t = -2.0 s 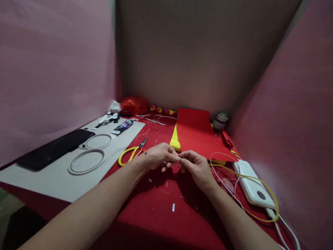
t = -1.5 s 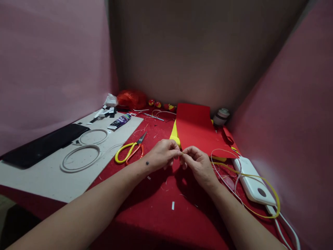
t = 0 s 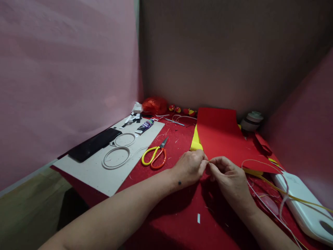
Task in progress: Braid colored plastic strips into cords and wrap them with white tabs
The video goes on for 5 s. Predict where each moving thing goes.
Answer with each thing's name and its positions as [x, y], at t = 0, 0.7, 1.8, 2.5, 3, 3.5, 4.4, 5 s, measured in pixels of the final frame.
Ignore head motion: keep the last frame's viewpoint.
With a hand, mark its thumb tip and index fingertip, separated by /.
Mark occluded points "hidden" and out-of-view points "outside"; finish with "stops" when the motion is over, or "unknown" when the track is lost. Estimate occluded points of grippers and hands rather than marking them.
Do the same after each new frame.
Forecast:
yellow plastic strips: [278, 190] [286, 196] [301, 192] [303, 196] [305, 198] [305, 197] [299, 196] [299, 197]
left hand: [205, 161]/[206, 164] [205, 161]/[206, 164] [211, 164]/[210, 165] [209, 162]/[208, 161] [209, 162]/[208, 165] [210, 163]/[208, 166] [212, 166]/[208, 169] [213, 166]/[210, 167]

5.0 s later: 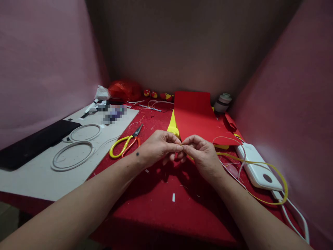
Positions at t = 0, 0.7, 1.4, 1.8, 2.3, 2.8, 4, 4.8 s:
left hand: [185, 149]/[183, 150] [182, 148]/[179, 151] [181, 148]/[179, 151] [182, 148]/[179, 152] [179, 145]/[180, 149] stops

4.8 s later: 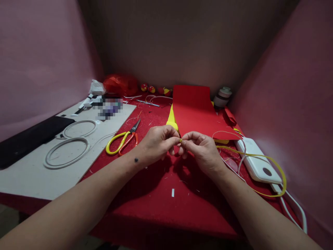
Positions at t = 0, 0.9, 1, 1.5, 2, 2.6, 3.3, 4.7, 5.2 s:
left hand: [179, 139]/[179, 142] [176, 143]/[177, 146] [176, 144]/[176, 146] [178, 143]/[178, 147] [179, 146]/[177, 148] [180, 144]/[177, 146] [181, 145]/[176, 149] [179, 143]/[178, 148] [178, 144]/[177, 146]

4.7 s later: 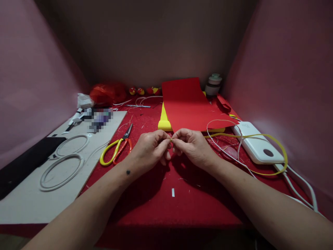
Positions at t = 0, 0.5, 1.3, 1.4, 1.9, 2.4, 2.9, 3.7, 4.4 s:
yellow plastic strips: [246, 136] [246, 136] [248, 132] [248, 135] [248, 132] [247, 133] [247, 130] [246, 127] [245, 125]

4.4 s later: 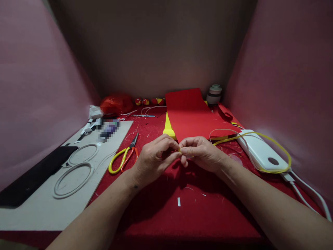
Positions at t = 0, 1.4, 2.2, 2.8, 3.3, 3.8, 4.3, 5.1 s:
yellow plastic strips: [245, 135] [253, 143] [256, 145] [254, 142] [254, 143] [251, 142] [249, 140] [252, 145]
left hand: [180, 153]/[179, 154] [176, 148]/[178, 149] [175, 148]/[176, 150] [175, 149]/[176, 152] [172, 149]/[175, 152] [177, 148]/[175, 151] [178, 148]/[175, 149] [173, 148]/[175, 150]
right hand: [181, 151]/[180, 152] [178, 145]/[179, 150] [179, 149]/[176, 152] stops

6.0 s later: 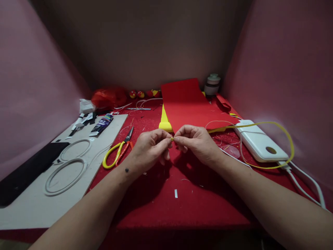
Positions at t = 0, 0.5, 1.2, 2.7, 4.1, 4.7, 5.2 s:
yellow plastic strips: [250, 125] [251, 133] stops

